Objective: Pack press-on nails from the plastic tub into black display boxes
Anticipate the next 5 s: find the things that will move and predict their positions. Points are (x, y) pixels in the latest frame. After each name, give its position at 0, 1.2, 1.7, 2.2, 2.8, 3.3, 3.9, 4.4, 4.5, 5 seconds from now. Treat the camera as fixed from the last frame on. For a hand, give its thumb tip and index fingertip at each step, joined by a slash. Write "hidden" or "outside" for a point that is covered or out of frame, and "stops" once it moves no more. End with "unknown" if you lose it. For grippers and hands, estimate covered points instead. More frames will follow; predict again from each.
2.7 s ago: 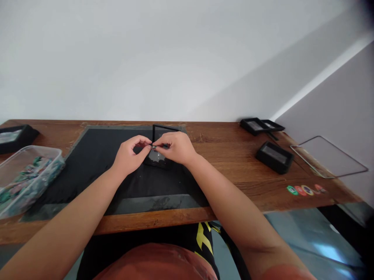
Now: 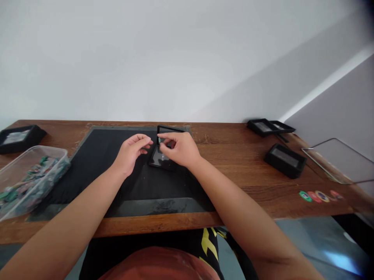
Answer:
silver patterned press-on nail: (160, 140) (165, 155) (162, 152) (160, 152) (161, 151) (161, 152) (160, 149) (158, 151) stops
left hand: (152, 139)/(149, 141) (162, 155)/(165, 149) (159, 151)/(160, 149) (157, 153)/(156, 154) (160, 154)/(161, 146) (162, 155)/(160, 150) (158, 150)/(158, 143) (55, 151)/(72, 153) (20, 168)/(34, 166) (40, 175)/(39, 174)
right hand: (162, 144)/(156, 136) (168, 157)/(165, 153) (165, 155)/(161, 153) (165, 155)/(163, 150) (164, 154)/(164, 151) (165, 154)/(163, 151) (162, 153)/(162, 151) (163, 146)/(161, 142) (163, 140)/(161, 136) (162, 134)/(160, 136)

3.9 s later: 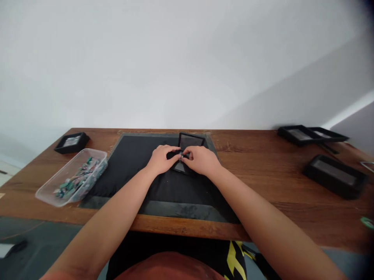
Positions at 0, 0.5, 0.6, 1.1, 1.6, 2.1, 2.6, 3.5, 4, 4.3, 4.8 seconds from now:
green and white press-on nail: hidden hidden hidden hidden hidden (108, 155) (182, 156) (179, 155) (178, 159) (178, 161) (181, 155)
left hand: (179, 155)/(179, 149) (104, 153)/(113, 155) (79, 165)/(86, 164) (87, 172)/(85, 170) (81, 169)/(78, 175) (108, 159)/(108, 161) (184, 157)/(178, 161) (179, 157)/(175, 161) (169, 146)/(168, 147) stops
right hand: (183, 159)/(183, 156) (185, 152)/(182, 148) (186, 146)/(183, 142) (185, 141)/(182, 142) (179, 151)/(180, 154) (177, 156)/(177, 158) (180, 161)/(176, 154) (183, 156)/(178, 155) (181, 163)/(176, 160) (181, 162)/(179, 164) (182, 157)/(181, 156)

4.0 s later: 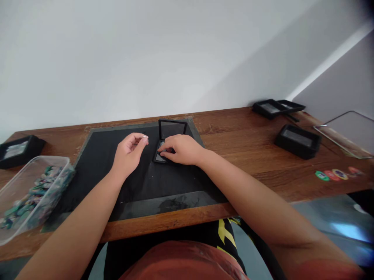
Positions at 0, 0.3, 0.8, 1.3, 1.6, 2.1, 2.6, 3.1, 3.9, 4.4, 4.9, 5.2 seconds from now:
green and white press-on nail: (160, 151) (161, 153) (162, 146) (169, 146) stops
gray-green press-on nail: hidden hidden hidden hidden hidden hidden hidden (151, 144) (154, 145) (160, 151) (158, 149) (158, 147)
left hand: (147, 138)/(147, 139) (148, 139)/(148, 141) (148, 139)/(148, 140) (144, 137)/(145, 140) (144, 139)/(145, 139) (147, 141)/(147, 141) (150, 142)/(149, 145) (152, 145)/(150, 146) (154, 147)/(153, 147) (159, 153)/(158, 154) (158, 150)/(157, 151) (157, 148)/(156, 151)
right hand: (164, 154)/(158, 152) (164, 153)/(163, 155) (164, 148)/(162, 147) (176, 145)/(169, 148) (176, 145)/(170, 147) (177, 148)/(175, 147) (181, 148)/(173, 151) (178, 151)/(173, 146) (177, 149)/(173, 145) (166, 151)/(154, 149) (161, 151)/(154, 146) (161, 151)/(152, 144)

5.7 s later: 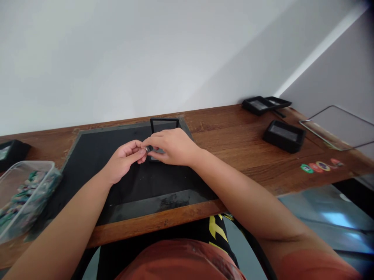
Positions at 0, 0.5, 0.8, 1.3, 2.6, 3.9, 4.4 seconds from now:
gray-green press-on nail: (147, 149) (172, 146) (177, 143) (183, 139) (184, 144) hidden hidden
left hand: (148, 149)/(146, 151) (145, 145)/(145, 149) (143, 145)/(139, 149) (131, 141)/(127, 146) (134, 144)/(135, 142) (134, 144)/(139, 143) (139, 146)/(141, 144)
right hand: (151, 151)/(144, 147) (172, 151)/(173, 145) (177, 147)/(176, 145) (188, 144)/(185, 138) (189, 147)/(181, 144) (178, 147)/(168, 146) (173, 144)/(165, 148)

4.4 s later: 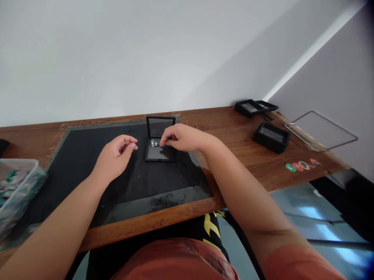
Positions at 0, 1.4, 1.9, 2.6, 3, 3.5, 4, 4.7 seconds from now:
gray-green press-on nail: hidden (169, 144) (166, 144) (164, 145) (164, 143) (148, 144) (146, 147) (147, 151)
left hand: (134, 145)/(136, 143) (142, 149)/(142, 147) (142, 150)/(142, 149) (142, 150)/(143, 149) (141, 150)/(143, 147) (144, 146)/(144, 140) (146, 148)/(145, 148) (148, 153)/(146, 158)
right hand: (169, 143)/(162, 147) (171, 137)/(164, 137) (171, 145)/(168, 142) (165, 147)/(165, 143) (170, 143)/(164, 141) (155, 144)/(145, 144) (148, 149)/(141, 148) (152, 155)/(145, 152)

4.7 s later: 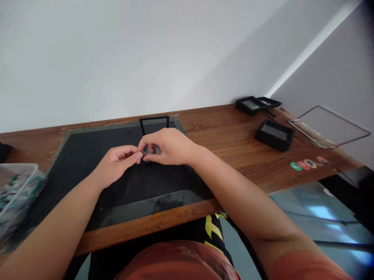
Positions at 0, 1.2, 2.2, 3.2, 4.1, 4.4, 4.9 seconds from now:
gray-green press-on nail: (143, 152) hidden (135, 154) hidden (164, 145) (161, 145) (161, 145)
left hand: (145, 155)/(143, 160) (144, 149)/(140, 161) (136, 151)/(131, 158) (133, 154)/(130, 152) (139, 150)/(135, 148) (142, 152)/(140, 149) (136, 148)/(133, 143)
right hand: (148, 156)/(142, 154) (140, 159)/(149, 156) (128, 162)/(134, 152) (133, 151)/(131, 153) (171, 145)/(167, 142) (173, 145)/(166, 143) (174, 140)/(169, 137)

